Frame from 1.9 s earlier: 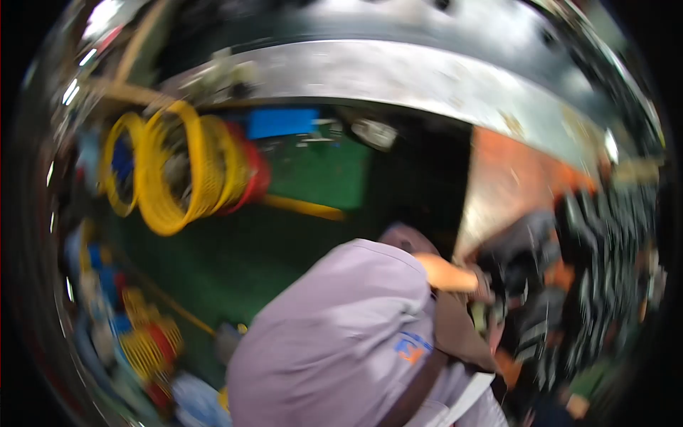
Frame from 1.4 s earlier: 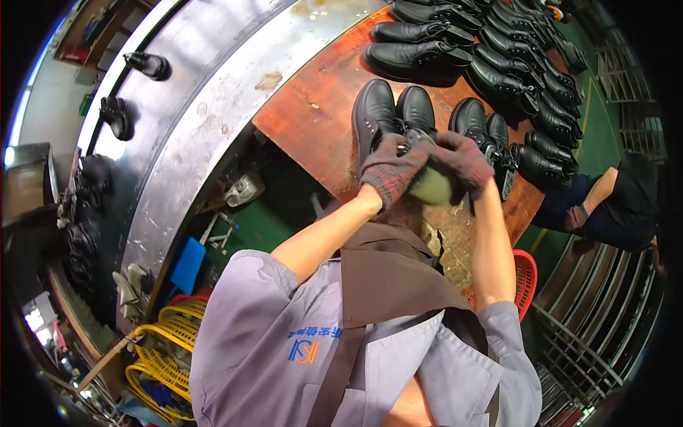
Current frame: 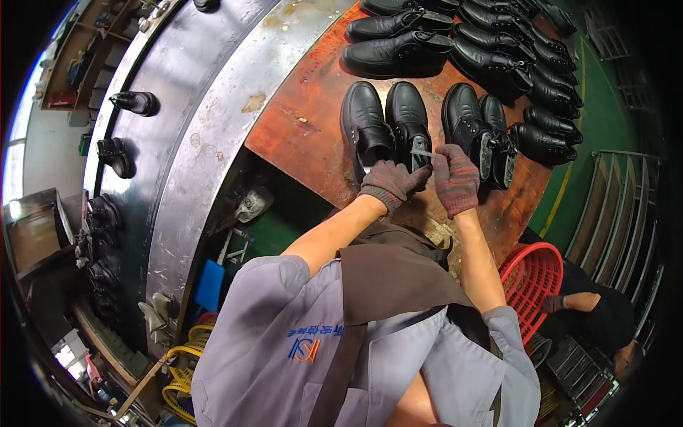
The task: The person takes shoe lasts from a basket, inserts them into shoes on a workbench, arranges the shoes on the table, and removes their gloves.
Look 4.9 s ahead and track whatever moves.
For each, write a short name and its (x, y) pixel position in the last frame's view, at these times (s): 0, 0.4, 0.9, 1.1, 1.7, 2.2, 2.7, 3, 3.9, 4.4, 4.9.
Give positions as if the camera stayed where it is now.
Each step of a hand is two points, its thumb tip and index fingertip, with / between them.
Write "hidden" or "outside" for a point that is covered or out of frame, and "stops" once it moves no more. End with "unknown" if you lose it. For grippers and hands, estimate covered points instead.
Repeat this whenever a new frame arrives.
left hand: (408, 183)/(424, 169) (407, 186)/(416, 171) (302, 308)/(295, 307) (316, 323)/(316, 324) (275, 338)/(281, 338) (252, 358)/(258, 355) (209, 365)/(212, 361) (189, 370)/(191, 367) (165, 385)/(164, 379) (160, 374)/(159, 374) (152, 374)/(151, 367)
right hand: (441, 154)/(440, 151) (426, 159)/(431, 152) (436, 164)/(437, 158) (429, 164)/(431, 158) (420, 103)/(423, 90) (263, 219)/(260, 209) (150, 325)/(152, 319) (144, 354)/(146, 351) (155, 370)/(155, 373) (157, 368)/(158, 366) (147, 366)/(150, 366)

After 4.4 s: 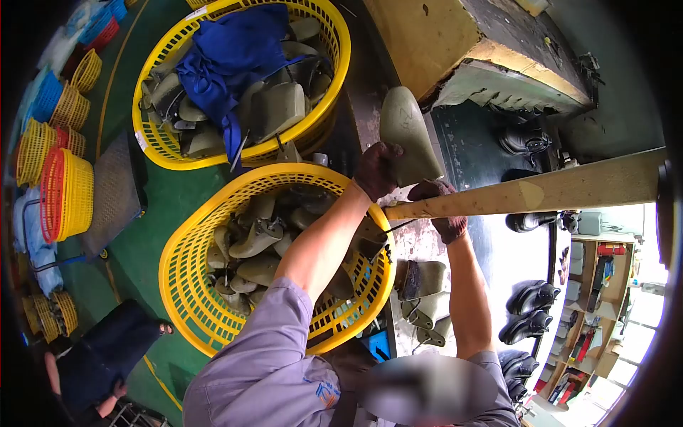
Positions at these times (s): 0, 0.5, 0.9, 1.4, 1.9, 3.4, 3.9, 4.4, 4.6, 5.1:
olive-green shoe last: (409, 137) (406, 232) (395, 322) outside outside outside outside stops
left hand: (393, 149)/(398, 149) (426, 154)/(432, 164) (387, 330)/(393, 304) outside outside outside outside outside outside outside
right hand: (417, 201)/(413, 195) (454, 213)/(443, 213) (389, 410)/(391, 408) outside outside outside outside outside outside outside

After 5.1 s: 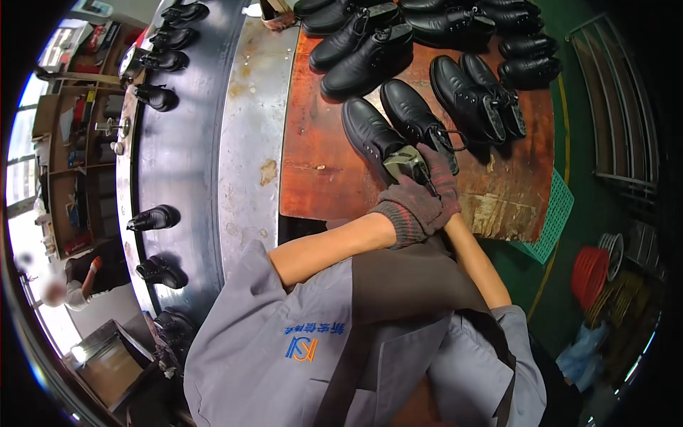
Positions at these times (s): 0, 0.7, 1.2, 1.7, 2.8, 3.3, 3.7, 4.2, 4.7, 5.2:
olive-green shoe last: (407, 167) (407, 183) (418, 198) hidden (417, 211) (414, 169) (413, 169) (432, 178) (495, 149) hidden
black leather shoe: (376, 139) (386, 160) (392, 172) (386, 154) (389, 162) (378, 145) (386, 155) (398, 169) (453, 162) (417, 122)
black leather shoe: (416, 123) (416, 123) (416, 123) (416, 123) (416, 123) (416, 123) (416, 123) (427, 125) (457, 113) (494, 118)
pair of black leather shoes: (477, 99) (477, 99) (477, 99) (477, 99) (477, 99) (477, 99) (477, 99) (476, 93) (470, 65) (515, 73)
left hand: (440, 219)/(431, 207) (384, 150)/(384, 137) (398, 158)/(397, 145) (424, 169)/(424, 171) (424, 187)/(424, 175) (408, 150)/(409, 129) (399, 137)/(402, 131) (410, 148)/(412, 142) (474, 159)/(462, 132) (481, 164)/(466, 121)
right hand: (412, 172)/(420, 150) (394, 231)/(405, 229) (416, 213)/(432, 201) (398, 201)/(406, 176) (427, 225)/(427, 207) (417, 191)/(434, 172) (460, 164)/(475, 144) (503, 137)/(510, 117) (496, 94)/(493, 64) (512, 139)/(517, 124)

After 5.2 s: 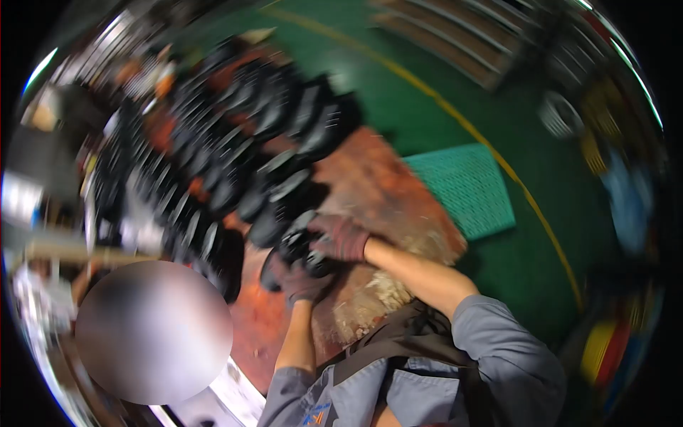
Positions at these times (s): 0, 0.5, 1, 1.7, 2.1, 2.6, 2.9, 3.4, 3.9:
left hand: (333, 274)/(296, 255) (375, 311)/(359, 299) (542, 314)/(528, 312) (592, 342)/(584, 339) (602, 333)/(598, 328) (548, 410)/(548, 406) outside outside outside
right hand: (319, 247)/(317, 227) (486, 346)/(483, 340) (561, 336)/(547, 343) (596, 359)/(597, 345) (585, 357)/(593, 358) (552, 420)/(560, 419) outside outside outside

